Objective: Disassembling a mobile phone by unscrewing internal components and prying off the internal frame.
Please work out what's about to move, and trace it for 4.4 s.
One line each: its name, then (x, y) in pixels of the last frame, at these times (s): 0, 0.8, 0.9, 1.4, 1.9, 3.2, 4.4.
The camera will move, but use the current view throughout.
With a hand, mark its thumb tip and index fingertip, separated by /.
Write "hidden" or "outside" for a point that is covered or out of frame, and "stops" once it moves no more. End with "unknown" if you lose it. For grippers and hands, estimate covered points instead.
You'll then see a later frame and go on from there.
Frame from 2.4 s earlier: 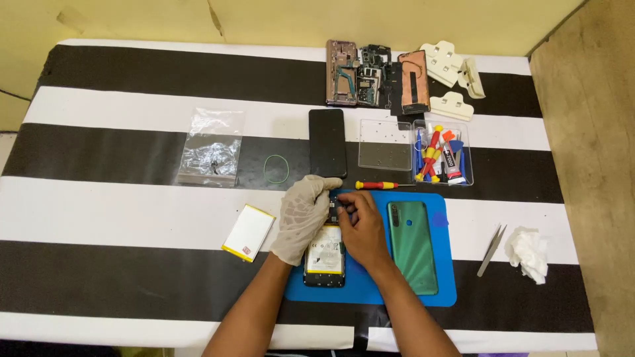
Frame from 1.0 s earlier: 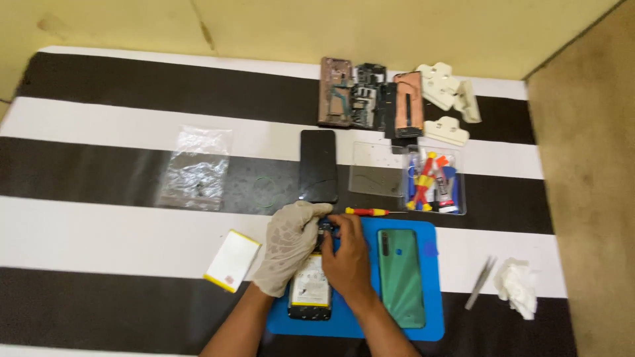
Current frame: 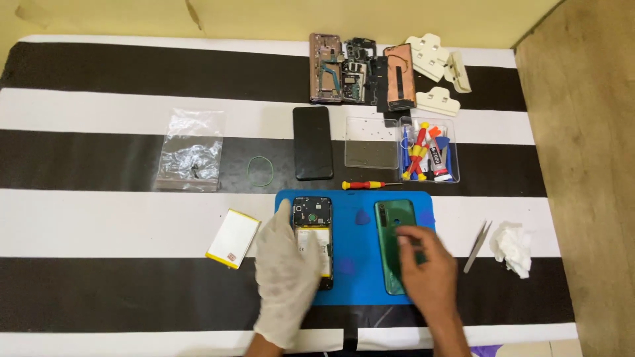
opened phone with exposed battery: (313, 243) (322, 246) (322, 246) (324, 250) (328, 240) (326, 241) (331, 234)
left hand: (311, 235)/(281, 201) (346, 256)/(292, 213) (346, 255)/(292, 212) (321, 276)/(348, 209) (325, 259)/(356, 203) (308, 214)/(323, 191) (336, 204)/(348, 183)
right hand: (403, 241)/(398, 232) (428, 251)/(427, 243) (427, 252)/(427, 243) (428, 251)/(427, 245) (427, 251)/(426, 245) (376, 206)/(358, 194) (384, 199)/(374, 175)

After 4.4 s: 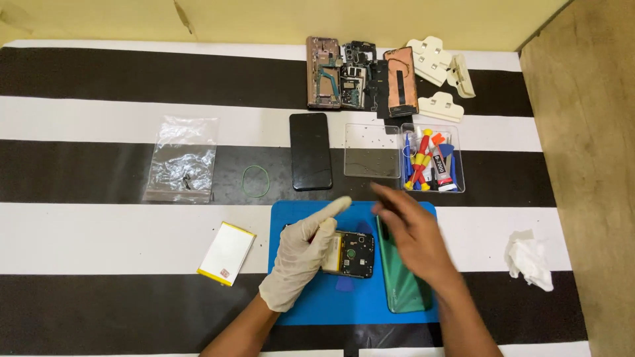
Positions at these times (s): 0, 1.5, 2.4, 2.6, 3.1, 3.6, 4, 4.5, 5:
red and yellow screwdriver: hidden (319, 233) (295, 205) (298, 205) (306, 204) hidden hidden hidden hidden
red and yellow screwdriver: (423, 148) (423, 148) (423, 148) (423, 148) (419, 146) (330, 213) (324, 212) (338, 231) (339, 232)
metal tweezers: hidden (371, 204) (478, 181) hidden hidden hidden hidden hidden hidden
left hand: (334, 217)/(347, 194) (334, 224)/(342, 217) (295, 202)/(314, 201) (296, 200)/(307, 216) (309, 202)/(318, 191) (334, 221)/(329, 195) (329, 221)/(329, 217) (345, 239)/(349, 230) (344, 242)/(346, 234)
right hand: (385, 211)/(374, 185) (359, 203)/(355, 201) (470, 172)/(473, 175) (451, 167)/(456, 170) (426, 178)/(429, 183) (363, 200)/(364, 210) (410, 181)/(399, 192) (382, 211)/(374, 202) (380, 212)/(376, 208)

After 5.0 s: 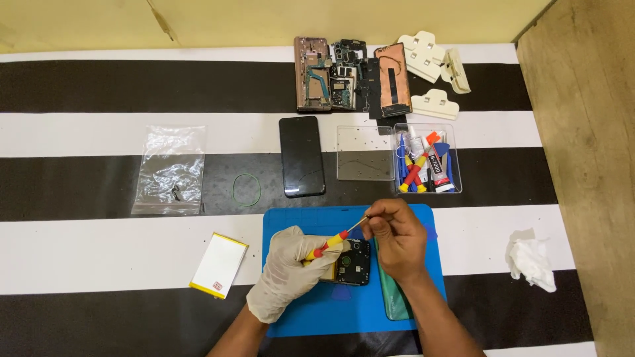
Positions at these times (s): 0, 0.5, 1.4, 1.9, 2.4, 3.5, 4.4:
red and yellow screwdriver: (332, 242) (333, 241) (330, 242) (331, 243) (319, 243) (291, 219) (328, 219)
left hand: (338, 252)/(341, 242) (337, 251)/(344, 240) (336, 250)/(344, 243) (337, 250)/(345, 244) (319, 232)/(340, 264) (299, 227)/(293, 220) (311, 224)/(318, 203)
right hand: (374, 220)/(370, 215) (387, 204)/(381, 204) (374, 217)/(369, 212) (376, 214)/(370, 211) (391, 209)/(385, 207) (393, 231)/(384, 219) (415, 306)/(409, 285)

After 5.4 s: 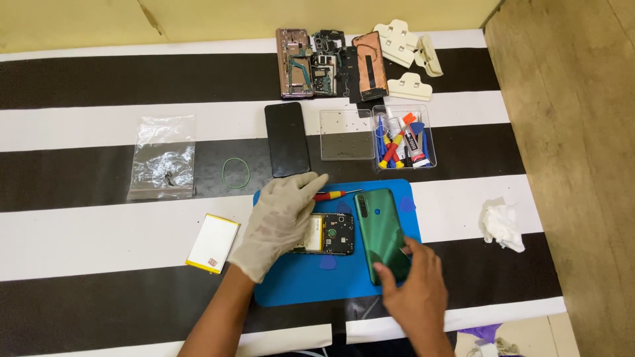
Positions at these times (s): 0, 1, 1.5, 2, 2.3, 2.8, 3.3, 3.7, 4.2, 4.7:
opened phone with exposed battery: (310, 233) (302, 250) (277, 260) (268, 252) (277, 249) (295, 246) (315, 249) stops
green phone back cover: (382, 236) (444, 215) (441, 207) stops
blue triangular pry pick: (343, 208) (343, 208) (343, 210) (329, 267) (329, 264) (350, 278) (357, 284) (408, 208) (408, 210) (404, 206)
blue triangular pry pick: (327, 263) (327, 263) (327, 263) (329, 265) (329, 266) (350, 279) (357, 285) (408, 209) (408, 211) (404, 207)
left hand: (314, 200)/(325, 178) (302, 277)/(297, 215) (278, 286)/(266, 230) (269, 282)/(256, 225) (278, 274)/(267, 220) (296, 274)/(286, 220) (321, 274)/(310, 221) (318, 276)/(312, 220) stops
right hand: (377, 265)/(408, 238) (431, 237)/(456, 222) (330, 219)/(342, 202) (323, 280)/(323, 269) (325, 276)/(327, 263) (359, 290)/(350, 268) (360, 293)/(358, 281) (402, 214)/(415, 189) (402, 215)/(414, 205) (401, 211)/(406, 199)

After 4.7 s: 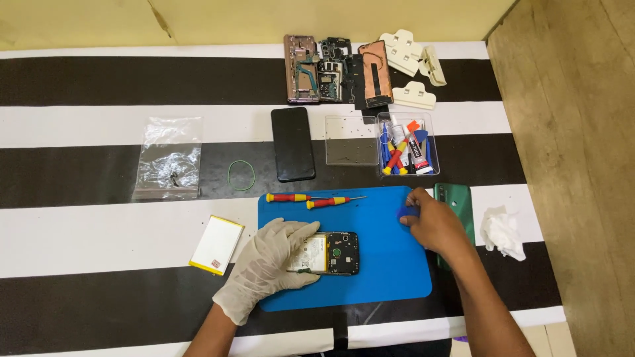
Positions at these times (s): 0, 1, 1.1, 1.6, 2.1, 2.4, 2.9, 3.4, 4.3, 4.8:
opened phone with exposed battery: (313, 253) (313, 253) (314, 252) (313, 246) (314, 241) (316, 239) (314, 237) (313, 262) stops
blue triangular pry pick: (406, 213) (406, 217) (411, 210) (398, 145) (386, 154) stops
blue triangular pry pick: (406, 214) (406, 218) (411, 211) (406, 146) (410, 148) (407, 155) (400, 167) stops
purple-blue pry pick: (409, 210) (407, 215) (412, 208) (411, 146) (413, 148) (411, 153) (408, 162) stops
left hand: (318, 279)/(315, 224) (317, 280)/(315, 224) (317, 279)/(315, 224) (318, 280)/(316, 224) (318, 280)/(317, 224) (320, 281)/(318, 224) (318, 280)/(315, 225) (274, 311)/(253, 285) (268, 280)/(253, 277) (288, 282)/(284, 310)
right hand: (403, 218)/(408, 206) (404, 218)/(408, 217) (406, 209)/(408, 212) (401, 151)/(405, 148) (400, 153)/(405, 141) (400, 151)/(411, 134) (381, 278)/(385, 269) (413, 305)/(432, 285) (415, 286)/(415, 278) (417, 286)/(418, 265)

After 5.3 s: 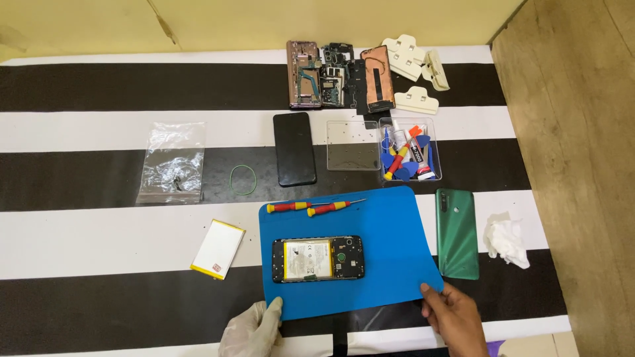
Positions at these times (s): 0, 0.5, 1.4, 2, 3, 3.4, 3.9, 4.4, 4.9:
opened phone with exposed battery: (317, 259) (317, 259) (317, 259) (317, 259) (317, 259) (317, 259) (317, 259) (317, 259) (317, 279)
blue silicone work mat: (347, 252) (344, 261) (343, 273) (343, 274) (344, 273) (341, 271) stops
left hand: (278, 291)/(280, 322) (275, 300)/(273, 320) (272, 313)/(269, 333) (273, 315)/(268, 331) (272, 322)/(271, 342) (267, 322)/(261, 344) (270, 319)/(269, 341) (294, 302)/(271, 266) (304, 310)/(292, 245)
right hand: (422, 284)/(428, 309) (418, 302)/(417, 325) (417, 320)/(416, 340) (417, 319)/(418, 343) (420, 310)/(427, 333) (417, 306)/(434, 329) (419, 308)/(432, 335) (473, 305)/(467, 311) (417, 280)/(407, 272)

